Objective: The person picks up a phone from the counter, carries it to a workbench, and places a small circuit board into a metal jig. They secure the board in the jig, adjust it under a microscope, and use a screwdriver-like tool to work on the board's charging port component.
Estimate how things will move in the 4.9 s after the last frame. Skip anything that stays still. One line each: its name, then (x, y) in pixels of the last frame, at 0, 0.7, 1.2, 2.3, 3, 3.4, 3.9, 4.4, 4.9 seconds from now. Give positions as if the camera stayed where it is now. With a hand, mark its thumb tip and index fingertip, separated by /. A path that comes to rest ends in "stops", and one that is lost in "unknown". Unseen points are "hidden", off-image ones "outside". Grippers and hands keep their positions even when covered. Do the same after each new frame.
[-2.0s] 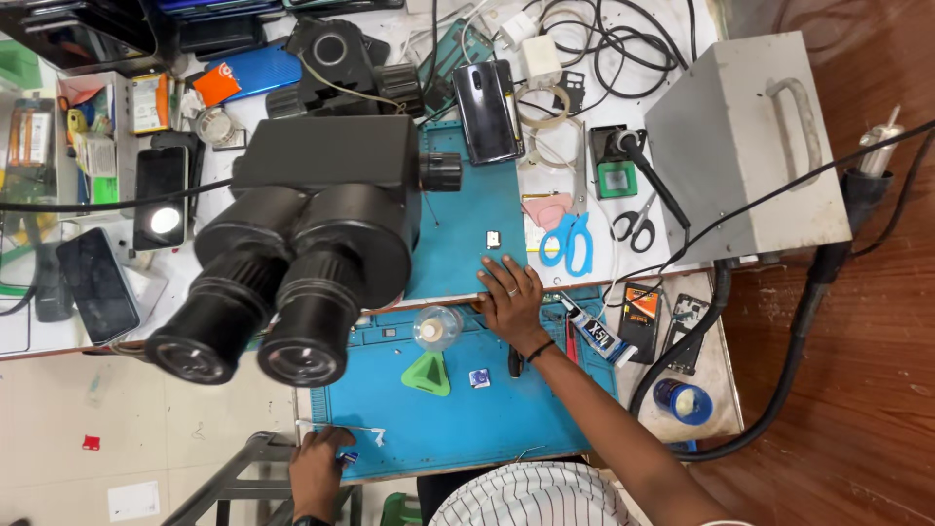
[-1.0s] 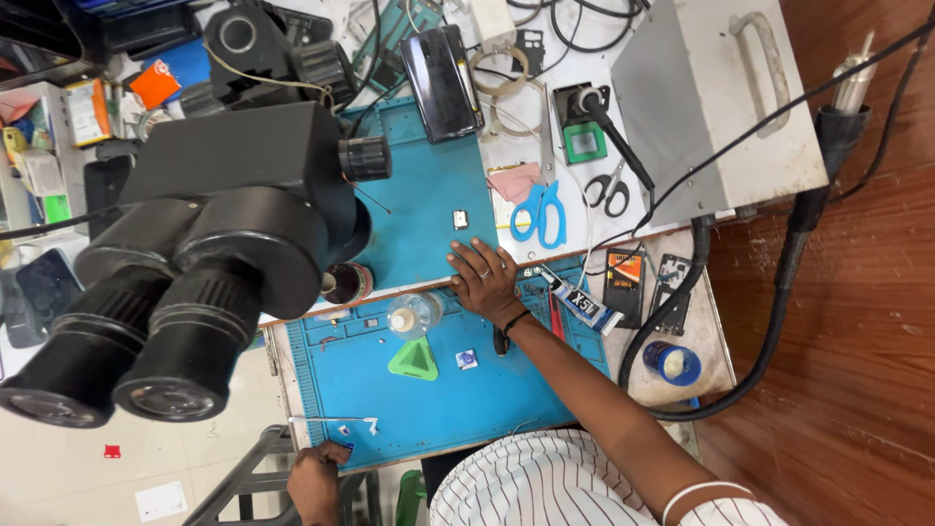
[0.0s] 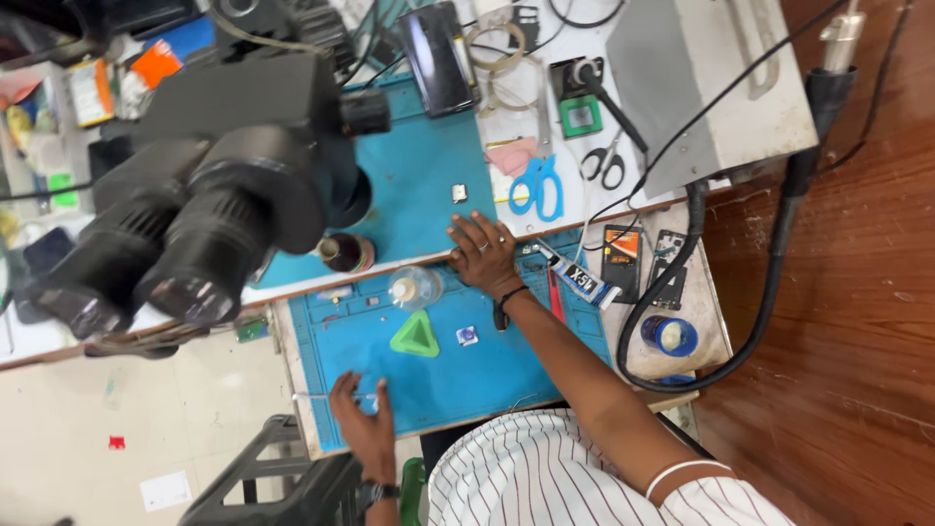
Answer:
small black and silver phone component: (459, 193) (459, 193) (509, 247) (389, 487) (402, 512) (403, 504) (395, 523) outside (403, 522)
left hand: (385, 380)/(357, 374) (378, 339)/(340, 319) (371, 418)/(358, 398) outside/(271, 519) outside outside outside (251, 519)/(290, 519) outside
right hand: (444, 235)/(436, 210) (429, 208)/(456, 175) (455, 237)/(472, 239) outside/(331, 505) outside/(353, 517) outside/(358, 512) outside outside outside/(373, 523)

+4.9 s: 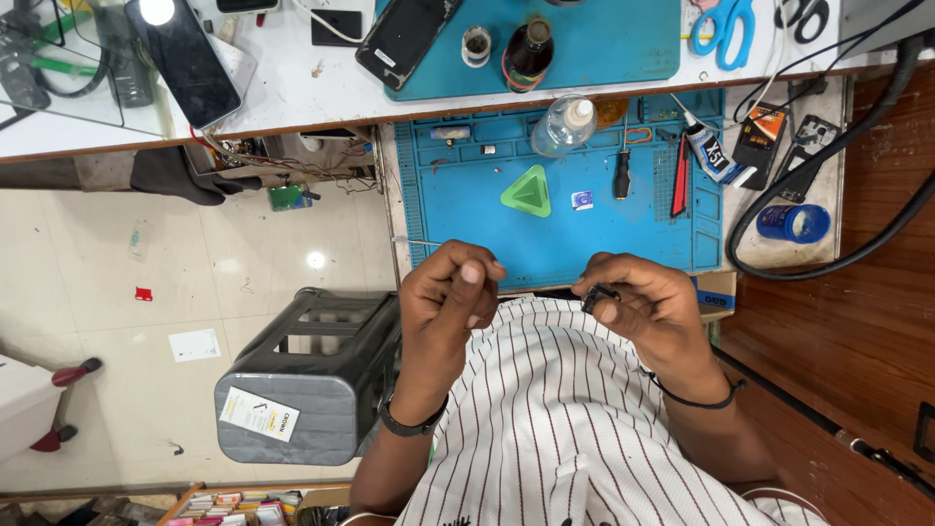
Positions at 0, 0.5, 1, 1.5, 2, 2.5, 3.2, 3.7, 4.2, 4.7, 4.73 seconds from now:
small black and silver phone component: (598, 297) (612, 278) (650, 104) (648, 51) (648, 51) (648, 51) (648, 51) (648, 51) (648, 51) hidden hidden
green triangular plastic tray: (527, 191) (527, 191) (527, 191) (527, 191) (527, 191) (512, 194) (502, 209) (503, 208) (504, 208) (521, 193) (525, 198)
blue and white paper scrap: (446, 247) (446, 247) (446, 247) (446, 255) (447, 261) (447, 267) stops
left hand: (471, 264)/(496, 278) (449, 245)/(472, 261) (442, 225)/(444, 222) (483, 253)/(475, 242) (463, 255)/(454, 233) (443, 260)/(449, 241) (430, 273)/(444, 264) (434, 274)/(438, 260) (424, 274)/(426, 257) stops
right hand: (598, 308)/(581, 287) (613, 290)/(599, 270) (651, 91)/(649, 73) (651, 40)/(663, 13) (598, 155)/(597, 142) (513, 201)/(522, 169) (507, 197)/(504, 198) (502, 198)/(502, 194) (490, 211)/(486, 189) (485, 209)/(502, 189) (473, 220)/(483, 201)

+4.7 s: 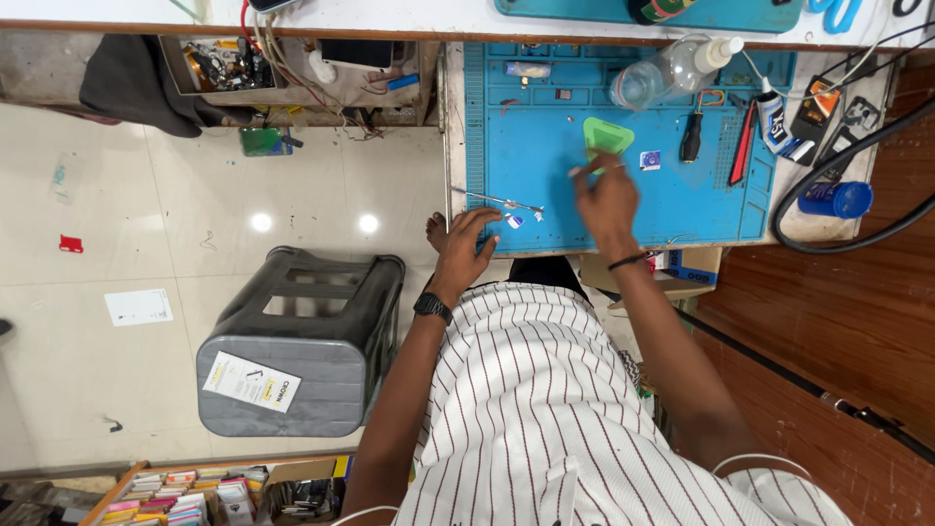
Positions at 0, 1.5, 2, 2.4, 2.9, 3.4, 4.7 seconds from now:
blue and white square wrapper: (650, 161) (650, 161) (650, 161) (650, 161) (648, 169) hidden (631, 306)
blue and white paper scrap: (514, 221) (520, 214) (520, 212) hidden hidden hidden (653, 316)
small white paper scrap: (538, 215) (541, 216) (544, 225) (584, 205) hidden hidden hidden
left hand: (511, 224)/(516, 198) (539, 205)/(522, 197) (537, 206)/(534, 192) (519, 212)/(524, 200) (528, 213)/(535, 201) (522, 212)/(527, 196) (698, 324)/(698, 312)
right hand: (564, 162)/(578, 142) (534, 195)/(539, 194) (536, 203)/(541, 205) (590, 178)/(593, 156) (655, 147)/(651, 136) (651, 167)/(651, 158) (698, 305)/(694, 291)

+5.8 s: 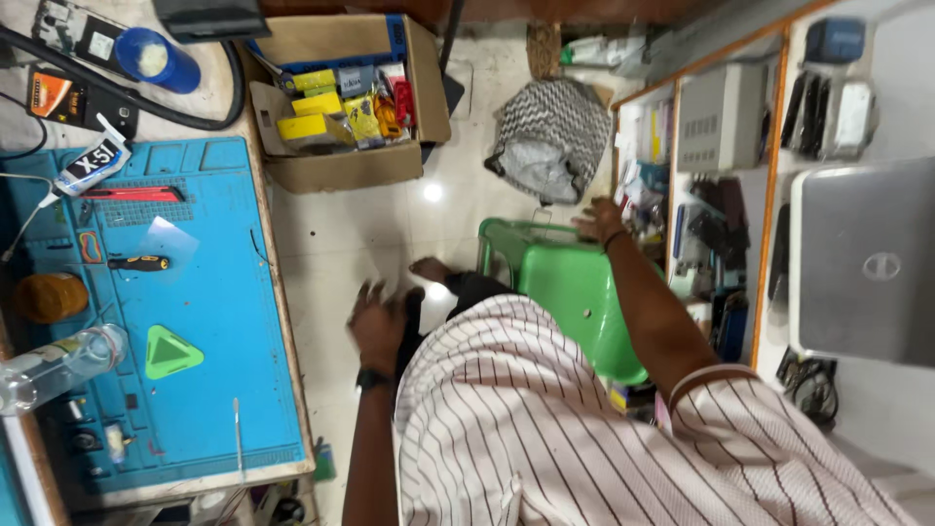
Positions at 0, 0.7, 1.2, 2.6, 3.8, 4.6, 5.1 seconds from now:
left hand: (409, 278)/(397, 266) (279, 429)/(269, 419) outside outside outside outside outside
right hand: (582, 170)/(580, 174) (205, 280)/(190, 277) outside outside outside outside outside

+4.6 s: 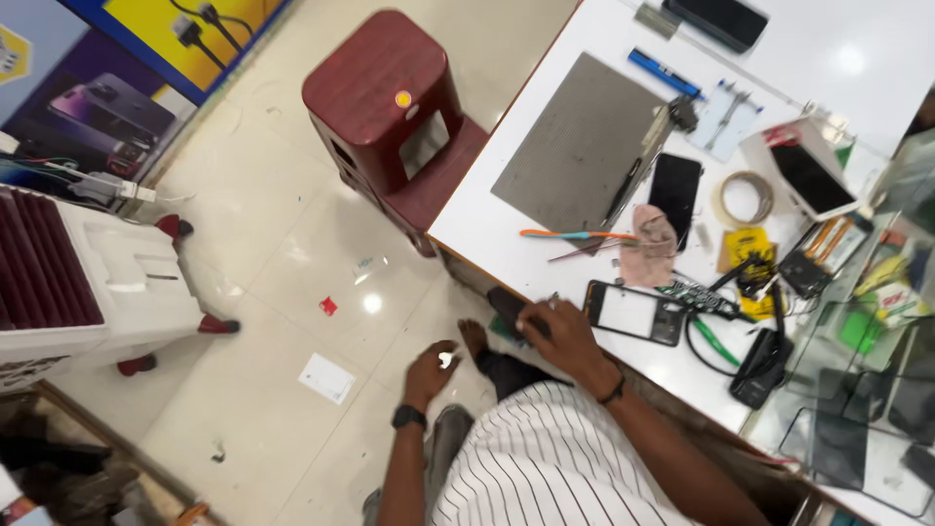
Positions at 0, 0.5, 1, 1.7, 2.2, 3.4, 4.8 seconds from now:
left hand: (469, 348)/(460, 334) (331, 321)/(331, 324) (249, 166)/(252, 164) (530, 137)/(533, 111) (541, 186)/(555, 133) (463, 228)/(495, 239) (582, 157)/(612, 161)
right hand: (518, 324)/(524, 319) (438, 262)/(446, 262) (440, 227)/(437, 250) (480, 219)/(470, 237) (445, 237)/(453, 243) (437, 267)/(451, 264) (683, 224)/(686, 227)

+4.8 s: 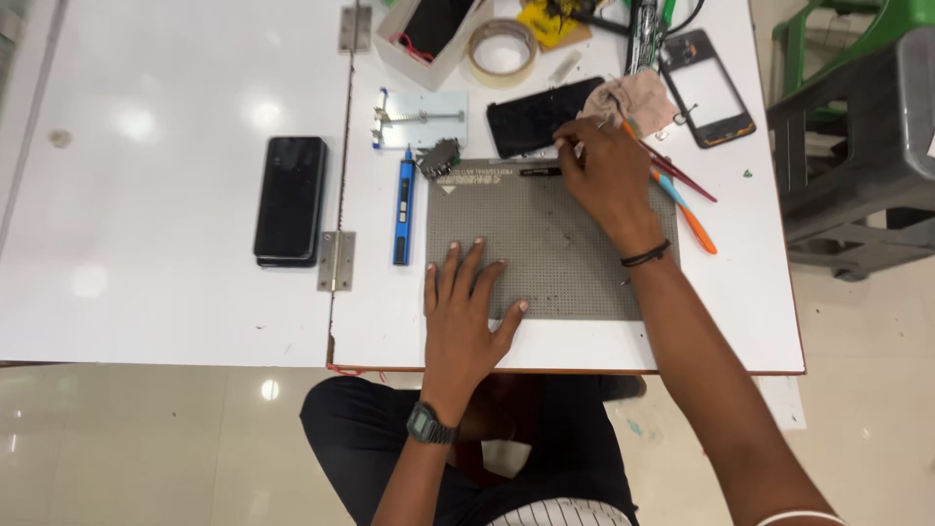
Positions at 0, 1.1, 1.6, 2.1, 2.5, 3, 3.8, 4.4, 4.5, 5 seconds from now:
black phone screen panel: (541, 117) (541, 117) (557, 114) (548, 109) (548, 95) stops
left hand: (522, 300)/(499, 263) (513, 250)/(490, 243) (527, 153)/(519, 119) (516, 143)/(500, 134) (504, 130)/(501, 117) (530, 159)/(526, 152) (534, 159)/(525, 158) (534, 150)/(533, 150) stops
right hand: (554, 135)/(552, 131) (570, 165)/(559, 163) (633, 112)/(620, 106) (608, 144)/(588, 141) (603, 151)/(586, 135) (561, 156)/(559, 151) (547, 162)/(550, 160) (636, 110)/(635, 110) (679, 123)/(672, 113) (669, 129)/(672, 131)

